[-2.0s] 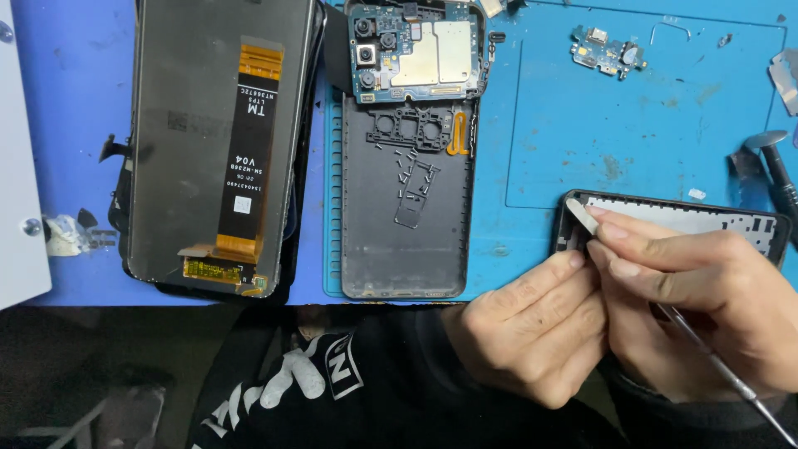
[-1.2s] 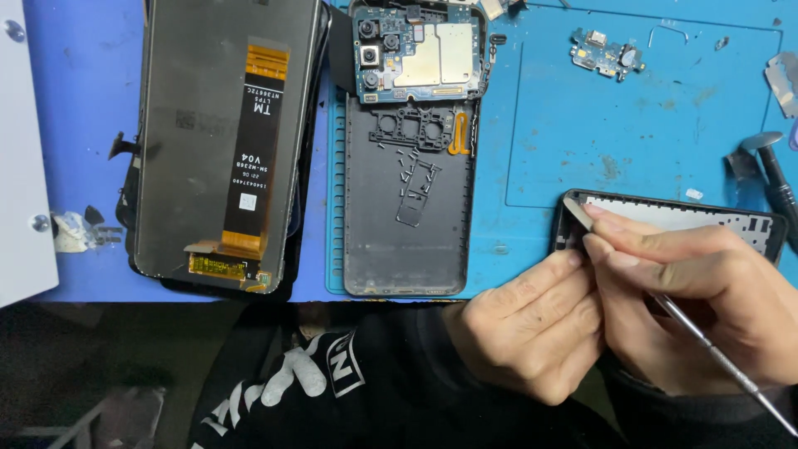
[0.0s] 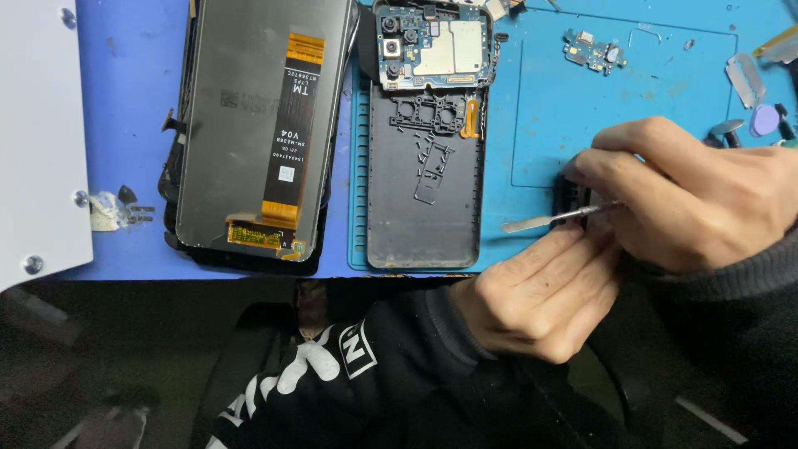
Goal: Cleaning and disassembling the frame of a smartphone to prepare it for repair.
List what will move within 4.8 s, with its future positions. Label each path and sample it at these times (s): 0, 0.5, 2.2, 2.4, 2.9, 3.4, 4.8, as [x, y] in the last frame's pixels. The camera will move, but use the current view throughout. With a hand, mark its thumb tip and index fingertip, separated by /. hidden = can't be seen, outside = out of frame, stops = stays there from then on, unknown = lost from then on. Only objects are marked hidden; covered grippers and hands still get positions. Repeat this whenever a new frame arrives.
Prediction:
metal scraper knife: [596, 210] [605, 199] outside [652, 186] [593, 163] [577, 207] [777, 209]
phone frame with silver plate: [576, 200] [571, 196] [712, 264] [686, 255] [662, 244] [603, 225] [664, 239]
left hand: [599, 283]/[607, 248] [593, 276]/[605, 248] [630, 305]/[661, 280] [628, 310]/[656, 285] [625, 310]/[657, 282] [617, 317]/[642, 279] [597, 284]/[630, 256]
right hand: [612, 173]/[586, 152] [597, 157]/[597, 156] [755, 242]/[761, 215] [630, 212]/[614, 169] [589, 190]/[571, 166] [619, 198]/[592, 164] [734, 190]/[714, 165]

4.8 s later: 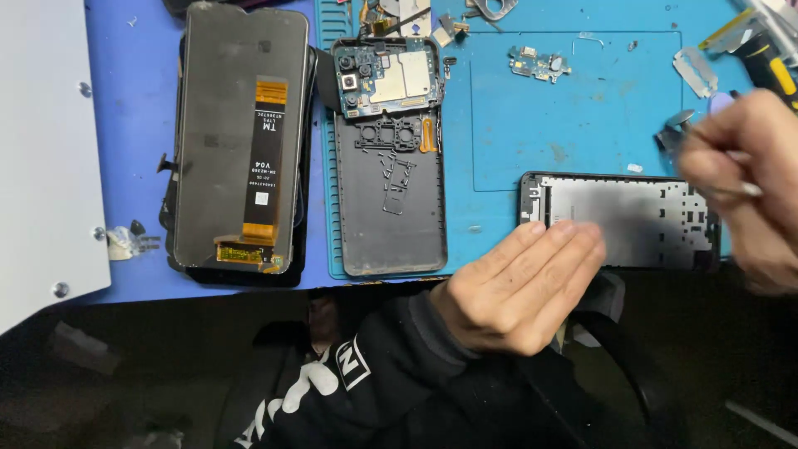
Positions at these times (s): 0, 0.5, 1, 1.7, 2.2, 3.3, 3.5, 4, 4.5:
metal scraper knife: [746, 187] [747, 387] [761, 324] [793, 181] [702, 115] outside outside [699, 192] [702, 185]
phone frame with silver plate: [620, 223] [635, 215] [645, 202] [619, 184] [655, 202] [595, 192] [594, 183] [579, 173] [581, 172]
dark precision screwdriver: [681, 125] [681, 125] [681, 125] [764, 122] hidden [789, 106] stops
small cleaning brush: [792, 143] [792, 143] [792, 143] [784, 120] hidden outside stops
left hand: [568, 270]/[594, 242] [575, 262]/[605, 234] [667, 279]/[687, 177] [628, 252]/[685, 126] [675, 273]/[708, 133] [638, 217]/[664, 181] [648, 198]/[664, 164] [626, 180]/[648, 153] [662, 208]/[632, 131]
right hand: [704, 174]/[679, 153] [726, 400]/[728, 367] unknown

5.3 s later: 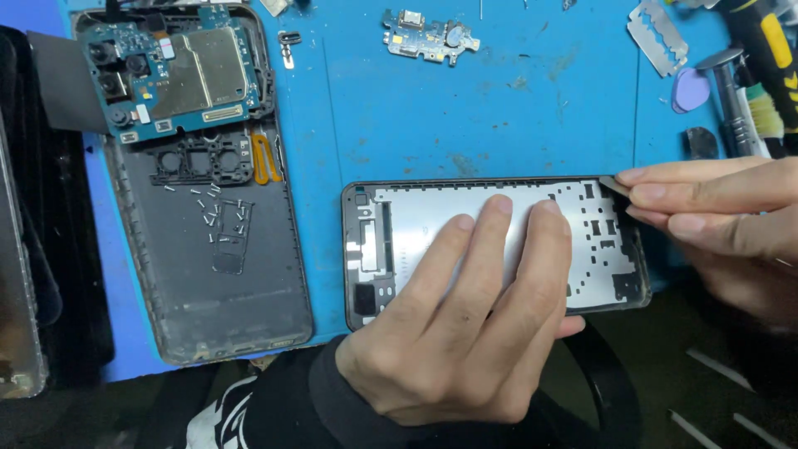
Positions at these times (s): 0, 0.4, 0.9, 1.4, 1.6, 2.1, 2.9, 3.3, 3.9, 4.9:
metal scraper knife: [620, 188] [637, 192] [630, 190] [622, 188] [608, 188] [637, 187] [626, 184] [609, 183] [611, 180] [629, 179]
left hand: [565, 300]/[546, 228] [557, 297]/[543, 224] [554, 297]/[542, 222] [551, 294]/[537, 221] [554, 296]/[539, 221] [548, 303]/[544, 228] [552, 296]/[537, 223] [543, 298]/[539, 225] [544, 292]/[533, 225] [549, 297]/[540, 226]
right hand: [670, 205]/[666, 212] [707, 200]/[677, 187] [686, 209]/[655, 199] [672, 199]/[654, 195] [670, 197]/[660, 201] [672, 209]/[664, 195] [672, 203]/[662, 197] [675, 199]/[655, 193] [673, 194]/[661, 198] [674, 193]/[652, 189]

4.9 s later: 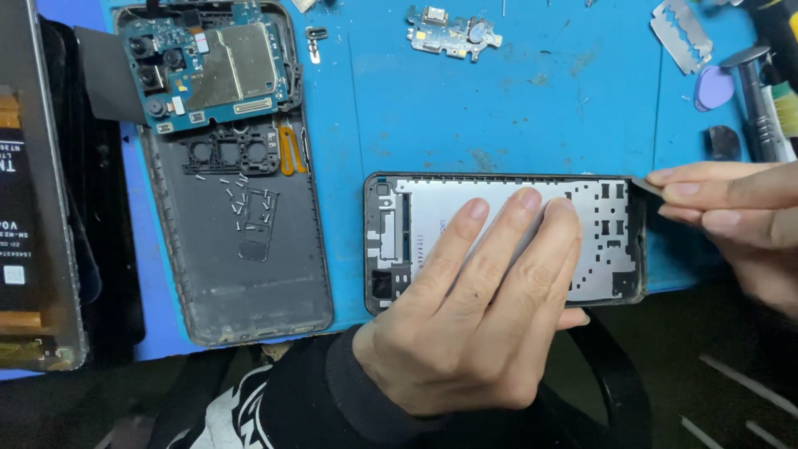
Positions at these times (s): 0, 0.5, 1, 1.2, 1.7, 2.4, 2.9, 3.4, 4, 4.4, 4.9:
metal scraper knife: [650, 187] [628, 186] [606, 183] [630, 182] [625, 184] [640, 177] [634, 184] [745, 251] [735, 240] [693, 251] [751, 287]
phone frame with silver plate: [505, 242] [503, 240] [507, 243] [508, 243] [513, 242] [510, 242] [514, 243] [516, 240] [513, 246] [510, 249] [522, 282]
left hand: [568, 299]/[561, 228] [573, 303]/[559, 232] [576, 307]/[558, 231] [573, 308]/[559, 229] [576, 305]/[567, 226] [572, 307]/[560, 233] [569, 310]/[563, 231] [567, 306]/[554, 234] [567, 306]/[554, 237] [562, 309]/[552, 243] [567, 346]/[566, 280]
right hand: [696, 203]/[672, 198] [684, 209]/[668, 205] [669, 202]/[645, 197] [669, 206]/[647, 200] [678, 205]/[651, 196] [687, 194]/[680, 191] [672, 203]/[670, 204] [633, 203]/[640, 207] [642, 201]/[633, 212] [608, 202]/[612, 214] [639, 245]/[673, 263]

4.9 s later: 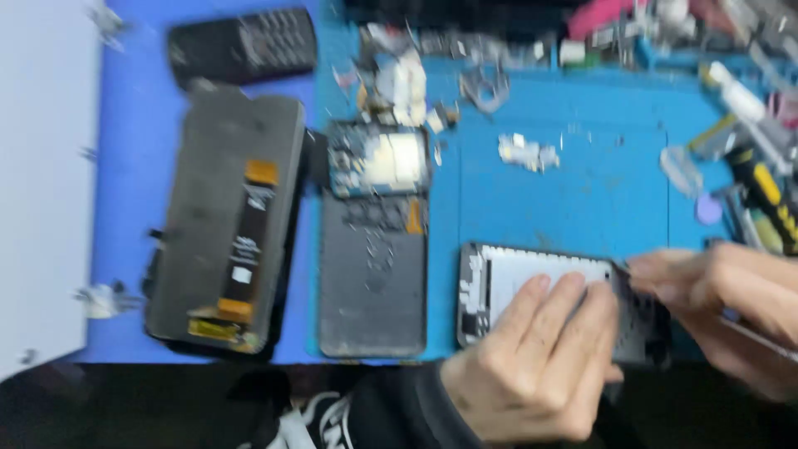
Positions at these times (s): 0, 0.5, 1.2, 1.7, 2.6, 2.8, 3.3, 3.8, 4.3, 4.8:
metal scraper knife: [738, 324] [722, 288] [739, 299] [695, 296] [674, 290] [647, 298] [699, 285] [640, 291] [622, 286] [632, 277]
phone frame with silver plate: [564, 303] [574, 302] [559, 283] [551, 277] stops
left hand: [599, 356]/[598, 300] [625, 353]/[607, 303] [557, 324]/[563, 289] [556, 320]/[557, 283] [556, 322]/[558, 280] [558, 327]/[559, 281] [556, 319]/[561, 282] [558, 326]/[560, 281] stops
right hand: [652, 291]/[679, 305] [658, 277]/[682, 278] [656, 263]/[680, 272] [618, 273]/[638, 277] [598, 265]/[613, 269] [588, 267]/[604, 265] [617, 268]/[635, 270] [579, 261]/[593, 262] [563, 248]/[575, 256] [555, 252]/[570, 261]

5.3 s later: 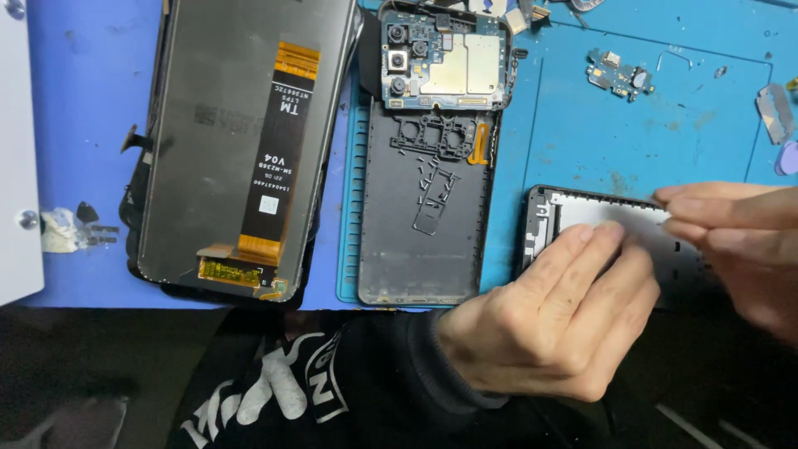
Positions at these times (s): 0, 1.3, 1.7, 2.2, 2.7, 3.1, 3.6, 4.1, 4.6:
metal scraper knife: hidden [758, 282] [747, 272] [704, 259] [728, 255] [684, 258] [685, 261] [698, 263] [711, 257]
left hand: [629, 314]/[635, 263] [638, 312]/[639, 259] [633, 309]/[639, 258] [625, 314]/[635, 257] [628, 311]/[641, 252] [623, 305]/[634, 252] [619, 304]/[628, 250] [622, 298]/[632, 247] [623, 298]/[633, 244]
right hand: [711, 252]/[703, 248] [677, 235]/[675, 244] [663, 240]/[686, 237] [625, 212]/[650, 222] [627, 213]/[654, 226] [608, 226]/[626, 218] [603, 200]/[629, 206] [613, 222]/[622, 211] [600, 215]/[612, 204]

